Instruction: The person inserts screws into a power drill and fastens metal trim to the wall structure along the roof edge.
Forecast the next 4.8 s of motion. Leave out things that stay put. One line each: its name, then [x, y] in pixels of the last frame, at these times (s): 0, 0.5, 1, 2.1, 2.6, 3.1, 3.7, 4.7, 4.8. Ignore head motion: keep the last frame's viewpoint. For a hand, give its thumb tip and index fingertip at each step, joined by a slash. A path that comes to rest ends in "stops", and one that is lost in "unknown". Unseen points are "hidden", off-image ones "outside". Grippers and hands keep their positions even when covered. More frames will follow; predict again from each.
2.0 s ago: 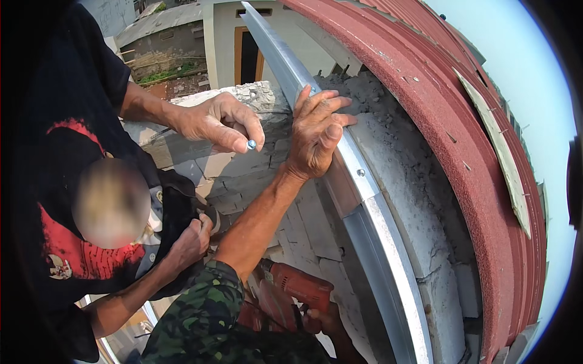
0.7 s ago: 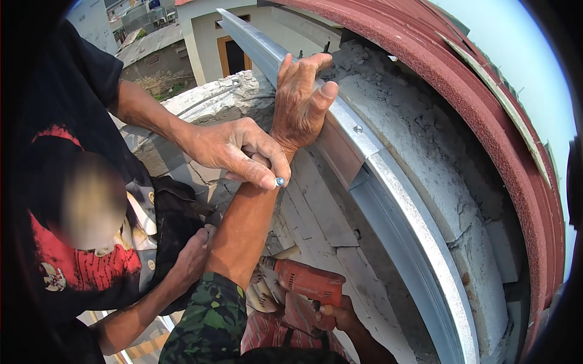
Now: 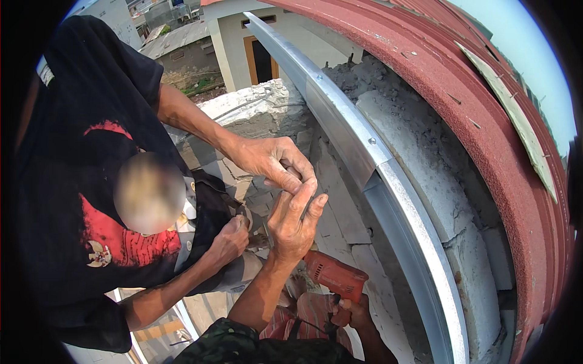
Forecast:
red corded power drill: [337, 277] [333, 267] [331, 255] [331, 239] [333, 228] [339, 230] [341, 228] [342, 217] [342, 216]
small silver screw: hidden hidden hidden [276, 208] [280, 196] [291, 194] [298, 202] [317, 186] [318, 185]
left hand: [324, 198]/[311, 182] [303, 204]/[299, 193] [281, 215]/[284, 204] [276, 209]/[272, 197] [277, 198]/[277, 189] [289, 193]/[290, 184] [293, 197]/[298, 192] [312, 182]/[319, 176] [313, 181]/[321, 176]
right hand: [342, 302]/[337, 291] [339, 292]/[334, 282] [336, 280]/[332, 265] [332, 266]/[330, 247] [330, 254]/[330, 234] [333, 254]/[336, 235] [338, 252]/[340, 232] [333, 241]/[335, 224] [332, 240]/[335, 224]

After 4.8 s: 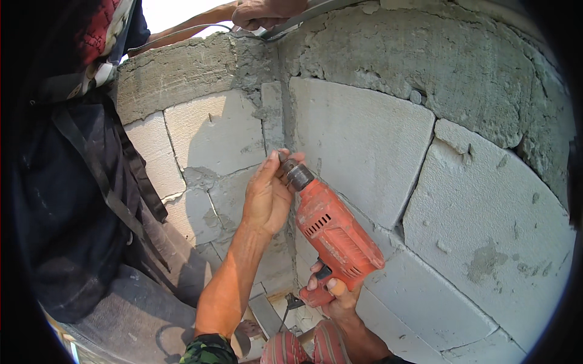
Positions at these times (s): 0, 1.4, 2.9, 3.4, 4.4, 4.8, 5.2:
red corded power drill: [337, 232] [332, 138] [323, 113] stops
small silver screw: [278, 154] [321, 30] [324, 13] stops
left hand: [271, 154]/[284, 152] [314, 34]/[318, 40] [319, 18]/[318, 25] [317, 18]/[316, 24] [336, 87]/[324, 87] stops
right hand: [329, 282]/[328, 253] [339, 187]/[306, 171] [331, 155]/[300, 142] [329, 152]/[299, 141] [329, 155]/[298, 146] [328, 154]/[298, 150] [328, 154]/[298, 152]

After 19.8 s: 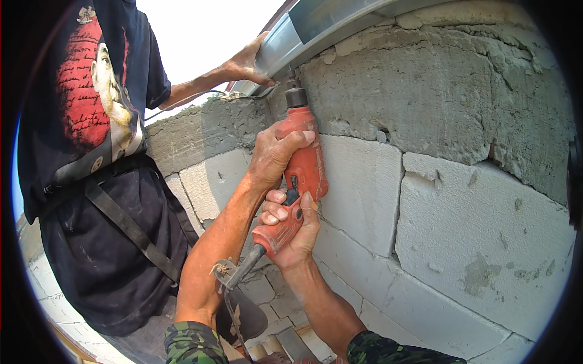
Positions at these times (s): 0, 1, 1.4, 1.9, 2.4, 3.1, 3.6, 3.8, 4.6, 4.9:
red corded power drill: [304, 157] [305, 156] [303, 156] [306, 153] [306, 151] [329, 220] [320, 258] [319, 275] [309, 304] [305, 307]
left hand: [308, 135]/[307, 132] [307, 132]/[307, 130] [306, 132]/[307, 131] [307, 129]/[308, 128] [301, 126]/[306, 127] [267, 236]/[286, 217] [304, 262]/[315, 238] [299, 281]/[311, 249] [292, 305]/[301, 282] [285, 306]/[296, 285]
right hand: [314, 193]/[282, 195] [312, 192]/[281, 190] [312, 192]/[280, 191] [316, 187]/[281, 190] [313, 189]/[281, 184] [337, 269]/[314, 253] [312, 301]/[306, 277] [312, 314]/[313, 285] [318, 343]/[317, 307] [317, 341]/[314, 311]

